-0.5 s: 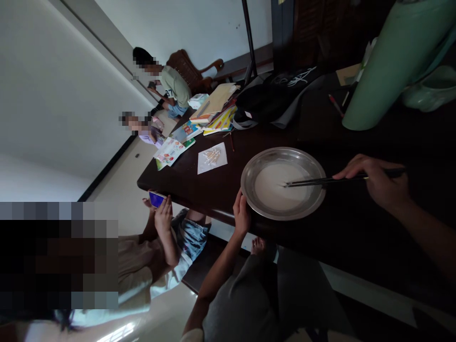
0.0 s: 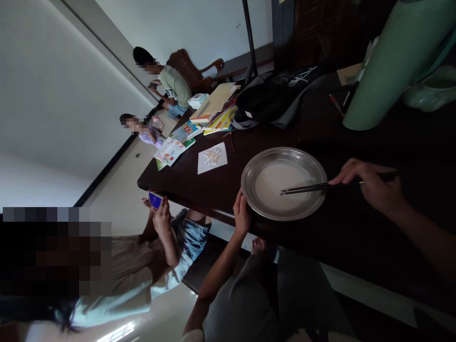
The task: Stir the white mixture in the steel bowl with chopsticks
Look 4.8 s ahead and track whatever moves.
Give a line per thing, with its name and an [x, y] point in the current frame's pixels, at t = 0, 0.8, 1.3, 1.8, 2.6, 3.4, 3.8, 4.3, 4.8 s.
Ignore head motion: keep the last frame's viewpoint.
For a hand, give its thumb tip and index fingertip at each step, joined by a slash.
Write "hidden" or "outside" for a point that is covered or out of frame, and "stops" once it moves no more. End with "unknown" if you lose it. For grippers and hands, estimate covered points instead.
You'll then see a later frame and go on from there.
pair of dark chopsticks: [339, 183] [335, 186] [323, 184] [338, 177] [340, 178] [342, 182] [341, 183] [325, 187] [322, 181]
right hand: [351, 165]/[342, 186] [347, 168]/[338, 186] [336, 175]/[328, 187] [352, 164]/[340, 180] [350, 165]/[340, 182] [353, 166]/[344, 184] [354, 165]/[344, 185] [338, 173]/[330, 186] [334, 176]/[325, 185]

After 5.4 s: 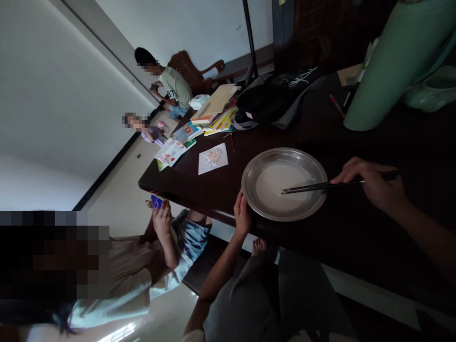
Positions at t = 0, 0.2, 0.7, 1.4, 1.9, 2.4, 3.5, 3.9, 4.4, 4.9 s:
pair of dark chopsticks: [341, 183] [325, 178] [341, 176] [320, 185] [326, 179] [341, 179] [324, 179] [322, 180] [333, 176] [343, 176]
right hand: [351, 167]/[342, 185] [335, 175]/[326, 184] [353, 164]/[339, 179] [334, 178]/[324, 187] [337, 174]/[328, 184] [350, 168]/[340, 184] [337, 173]/[327, 183] [335, 177]/[325, 186] [344, 169]/[334, 182] [356, 162]/[343, 180]

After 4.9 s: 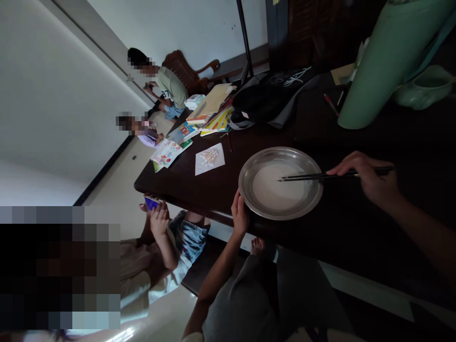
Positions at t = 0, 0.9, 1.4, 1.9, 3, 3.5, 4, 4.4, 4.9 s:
pair of dark chopsticks: [336, 175] [336, 177] [335, 180] [329, 184] [321, 177] [335, 177] [340, 180] [341, 177] [332, 182]
right hand: [348, 160]/[336, 178] [350, 162]/[338, 181] [351, 162]/[339, 182] [343, 167]/[334, 185] [331, 171]/[323, 181] [345, 163]/[335, 181] [354, 162]/[340, 181] [354, 161]/[341, 180] [349, 166]/[333, 184]

